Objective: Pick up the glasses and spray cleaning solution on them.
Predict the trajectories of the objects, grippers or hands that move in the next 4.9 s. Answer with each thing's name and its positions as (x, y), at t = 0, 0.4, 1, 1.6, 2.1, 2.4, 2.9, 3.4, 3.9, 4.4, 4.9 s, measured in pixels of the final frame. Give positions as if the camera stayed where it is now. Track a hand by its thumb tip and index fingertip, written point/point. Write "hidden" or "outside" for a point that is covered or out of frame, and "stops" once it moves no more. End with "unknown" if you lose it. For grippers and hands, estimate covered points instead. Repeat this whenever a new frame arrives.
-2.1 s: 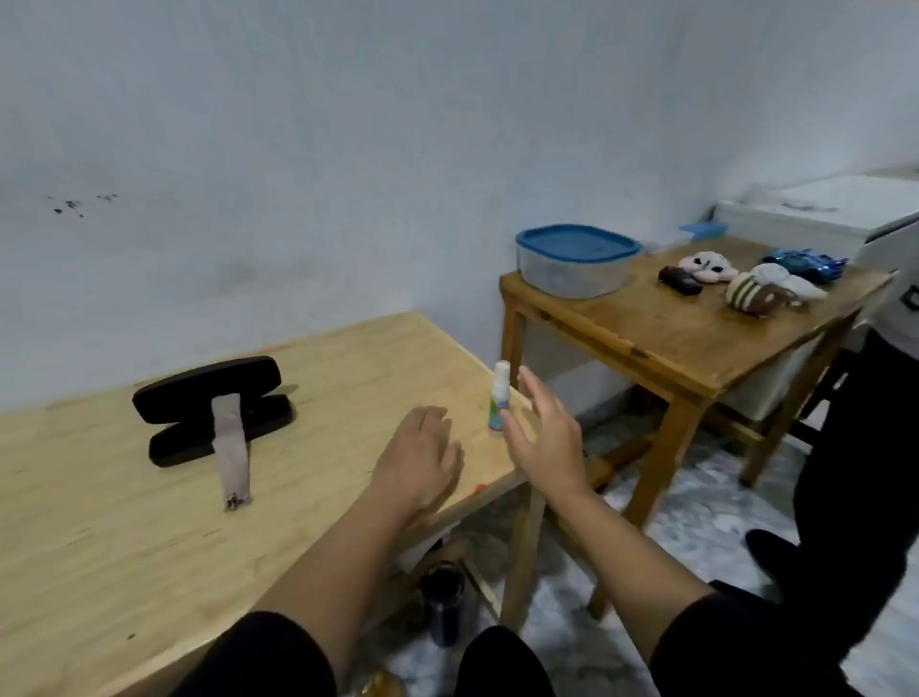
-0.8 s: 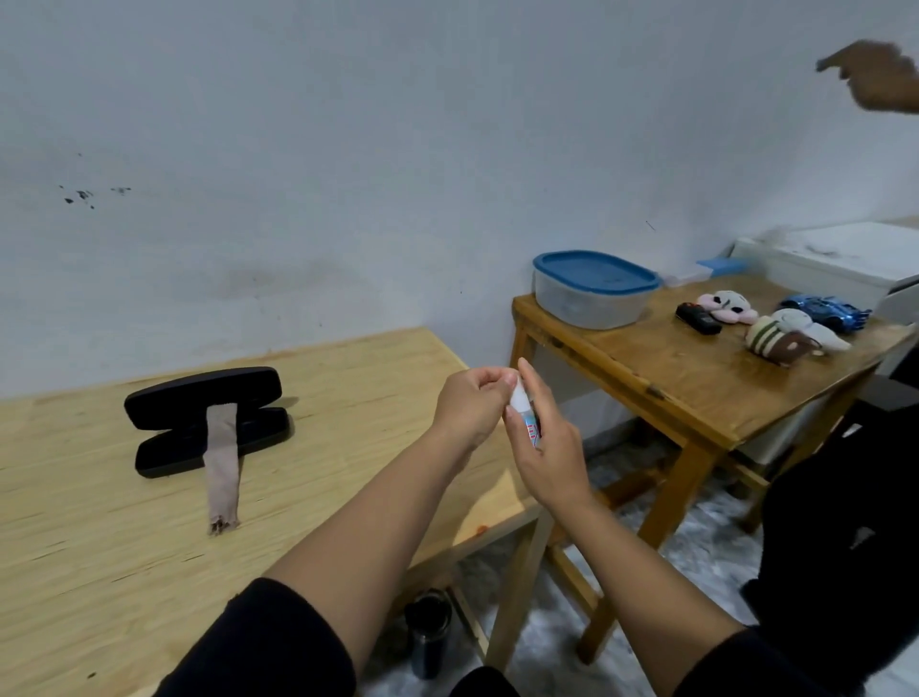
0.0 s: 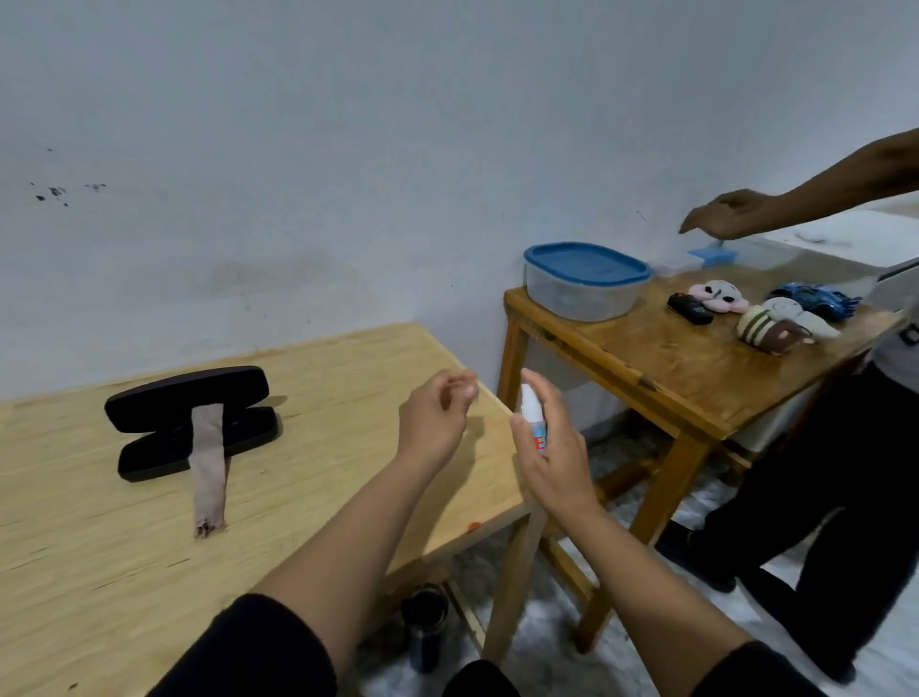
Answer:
small white spray bottle: (534, 420) (542, 422) (532, 413) (450, 381) (180, 417) outside outside outside outside outside outside
clear plastic bottle cap: (462, 391) (465, 450) (475, 458) stops
left hand: (475, 387)/(479, 379) (478, 450)/(482, 439) (455, 428)/(445, 407) (331, 376)/(311, 374) outside outside outside outside outside outside outside
right hand: (514, 412)/(518, 369) (521, 416)/(528, 380) (510, 410)/(515, 369) (430, 377)/(431, 334) (152, 416)/(143, 366) outside outside outside outside outside outside

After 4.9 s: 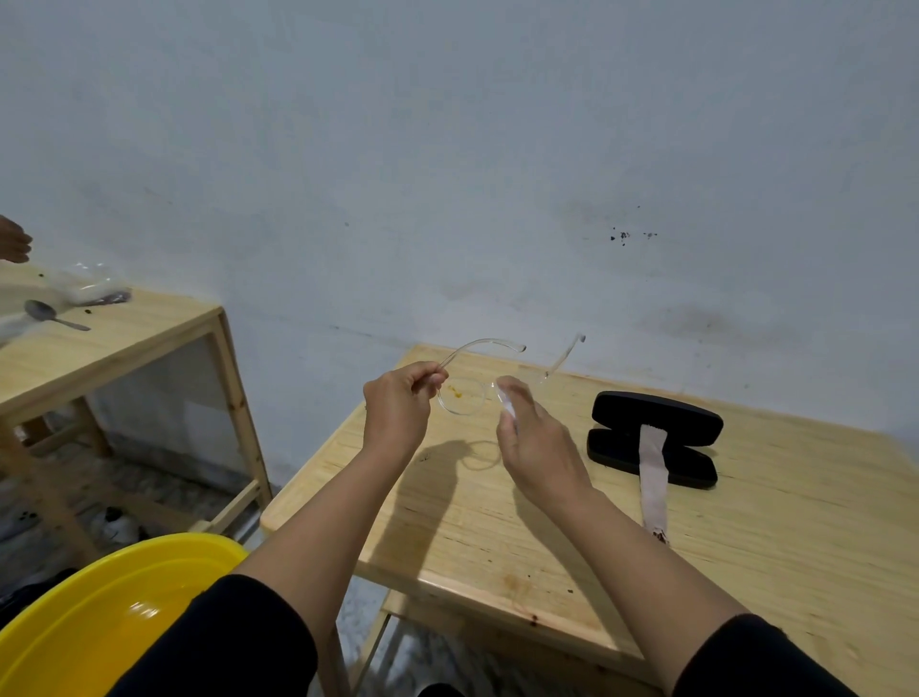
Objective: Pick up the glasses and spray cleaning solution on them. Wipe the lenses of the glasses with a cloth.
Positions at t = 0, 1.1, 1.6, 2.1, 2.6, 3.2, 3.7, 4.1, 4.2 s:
small white spray bottle: (507, 404) (556, 416) (526, 436) (718, 434) outside outside outside stops
clear-framed glasses: (491, 391) (494, 361) (508, 358) (577, 361) (778, 433) (845, 463) (819, 431) (715, 371) (667, 359)
left hand: (429, 378)/(446, 376) (431, 358)/(445, 355) (442, 355)/(455, 351) (510, 352)/(521, 350) (707, 413)/(714, 409) (766, 432)/(780, 433) (739, 398)/(754, 400) (640, 348)/(652, 346) (596, 338)/(608, 337)
right hand: (504, 411)/(496, 375) (558, 391)/(552, 378) (524, 405)/(515, 391) (729, 403)/(737, 370) outside outside outside outside (878, 479)/(897, 453)

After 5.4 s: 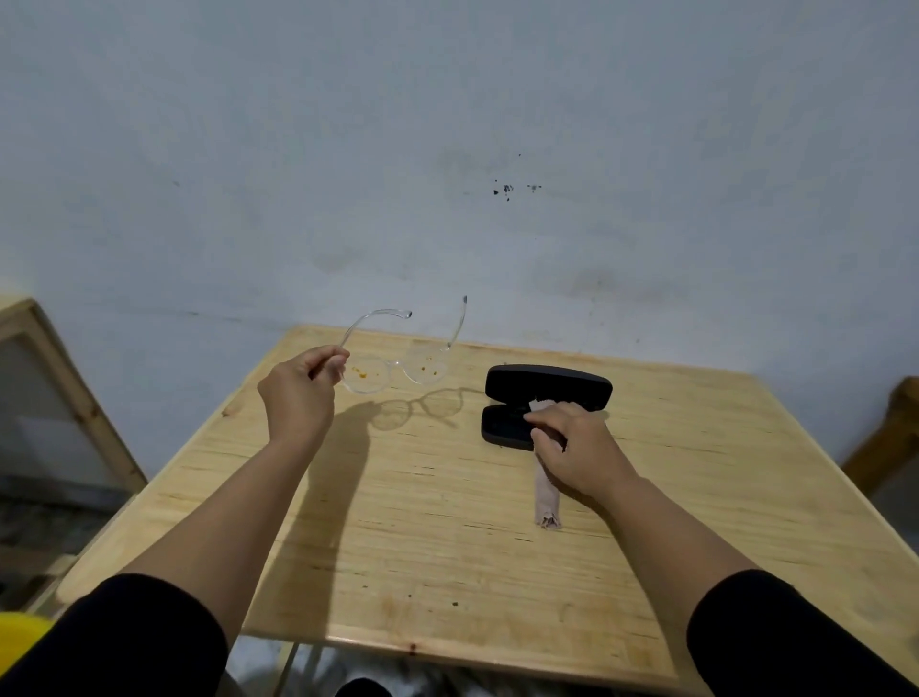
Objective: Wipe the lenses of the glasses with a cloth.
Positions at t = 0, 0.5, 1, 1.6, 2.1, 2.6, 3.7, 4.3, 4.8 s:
clear-framed glasses: (395, 364) (435, 385) (478, 406) (529, 429) (510, 417) (525, 413) (538, 414) (500, 415) (540, 419)
beige cleaning cloth: (546, 467) (552, 486) (545, 456) (570, 444) (557, 433) (567, 429) (568, 421) (530, 457) (565, 422)
left hand: (332, 355)/(343, 350) (376, 372)/(384, 367) (414, 393)/(423, 390) (463, 414)/(475, 407) (443, 399)/(456, 390) (456, 396)/(470, 387) (469, 397)/(485, 394) (437, 387)/(454, 381) (470, 414)/(488, 407)
right hand: (535, 431)/(524, 416) (541, 493)/(537, 462) (550, 442)/(543, 452) (577, 427)/(588, 429) (555, 426)/(565, 424) (576, 415)/(574, 413) (574, 409)/(581, 401) (536, 446)/(528, 437) (580, 417)/(593, 408)

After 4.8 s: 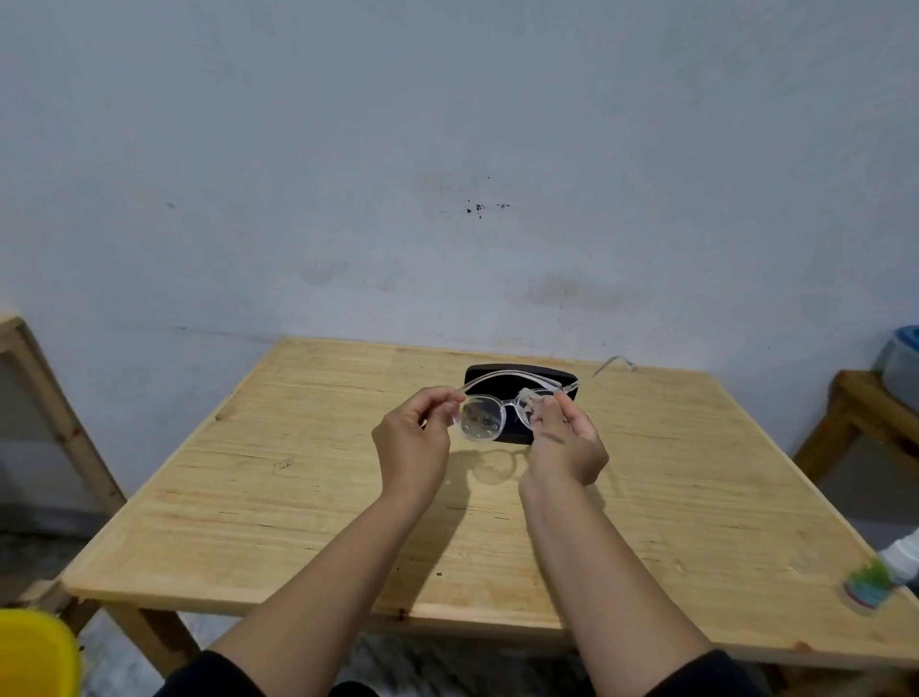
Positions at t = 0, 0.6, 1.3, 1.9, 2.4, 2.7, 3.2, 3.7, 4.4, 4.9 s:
clear-framed glasses: (510, 404) (487, 398) (516, 398) (480, 389) (515, 397) (496, 398) (472, 378) (495, 386) (512, 394) (500, 401)
beige cleaning cloth: (533, 407) (501, 428) (522, 391) (515, 417) (524, 388) (507, 431) (497, 434) (469, 412) (470, 409) (452, 431)
left hand: (448, 402)/(464, 395) (420, 389)/(438, 382) (450, 399)/(468, 392) (413, 383)/(432, 379) (446, 399)/(463, 393) (433, 394)/(446, 388) (414, 387)/(424, 379) (442, 403)/(450, 395) (451, 402)/(464, 396) (438, 398)/(450, 391)
right hand: (546, 404)/(557, 394) (517, 417)/(508, 407) (534, 389)/(532, 376) (535, 402)/(520, 399) (541, 389)/(538, 373) (524, 407)/(510, 403) (512, 433)/(499, 422) (477, 404)/(478, 390) (481, 403)/(473, 390) (459, 423)/(446, 416)

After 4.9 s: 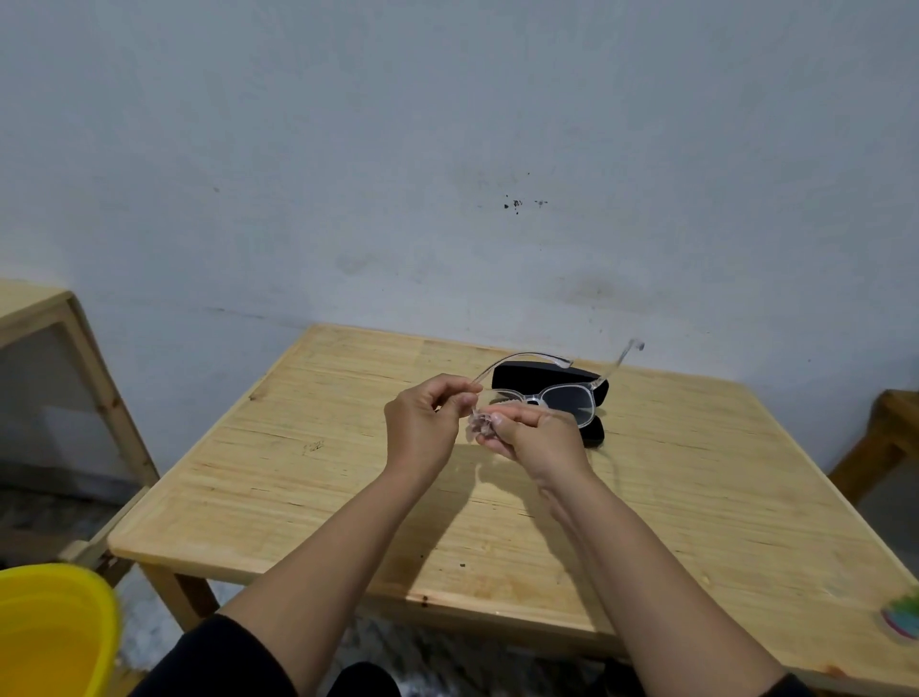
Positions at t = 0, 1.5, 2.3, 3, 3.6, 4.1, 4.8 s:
clear-framed glasses: (533, 398) (537, 379) (521, 380) (511, 393) (366, 379) (293, 427) (320, 434)
beige cleaning cloth: (482, 425) (509, 397) (491, 409) (472, 424) (464, 440) (448, 455) (457, 442)
left hand: (470, 392)/(484, 385) (476, 402)/(489, 398) (461, 396)/(474, 391) (451, 405)/(461, 398) (296, 394)/(299, 381) (234, 444)/(247, 425) (277, 420)/(292, 399)
right hand: (490, 417)/(477, 410) (517, 398)/(513, 380) (507, 400)/(499, 391) (472, 421)/(461, 414) (473, 438)/(465, 430) (459, 456)/(452, 448) (465, 442)/(462, 428)

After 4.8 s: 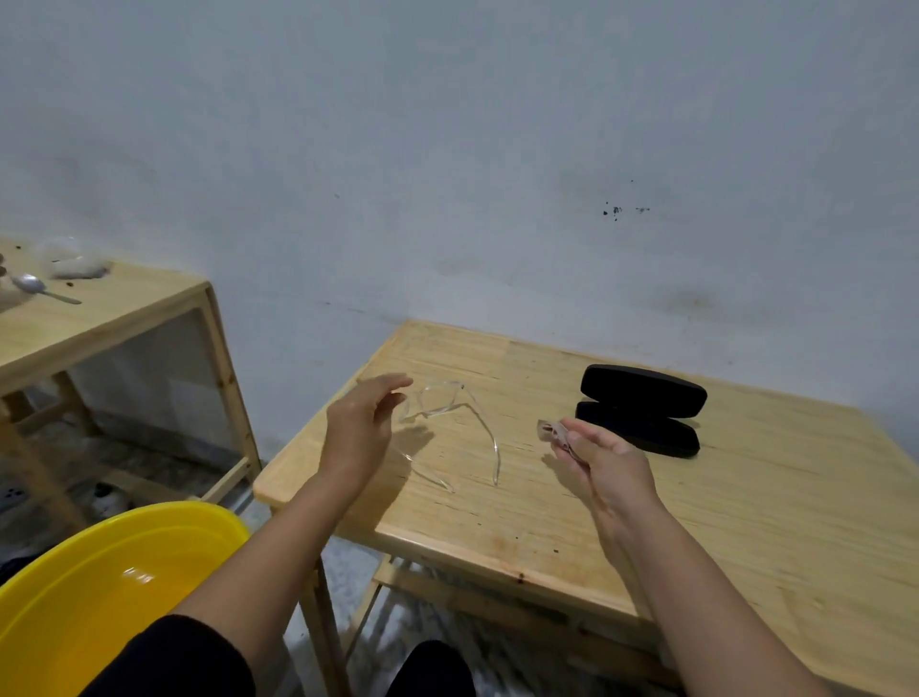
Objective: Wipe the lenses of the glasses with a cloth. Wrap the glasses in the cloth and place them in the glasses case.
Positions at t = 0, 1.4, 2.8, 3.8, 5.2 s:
beige cleaning cloth: (556, 435) (644, 440) (682, 427) (680, 442) (638, 523)
left hand: (394, 399)/(407, 381) (642, 402)/(645, 405) (649, 376)/(660, 367) (632, 372)/(635, 352) (603, 468)/(613, 455)
right hand: (563, 436)/(561, 423) (653, 419)/(653, 412) (726, 394)/(729, 389) (770, 420)/(767, 411) (681, 487)/(672, 463)

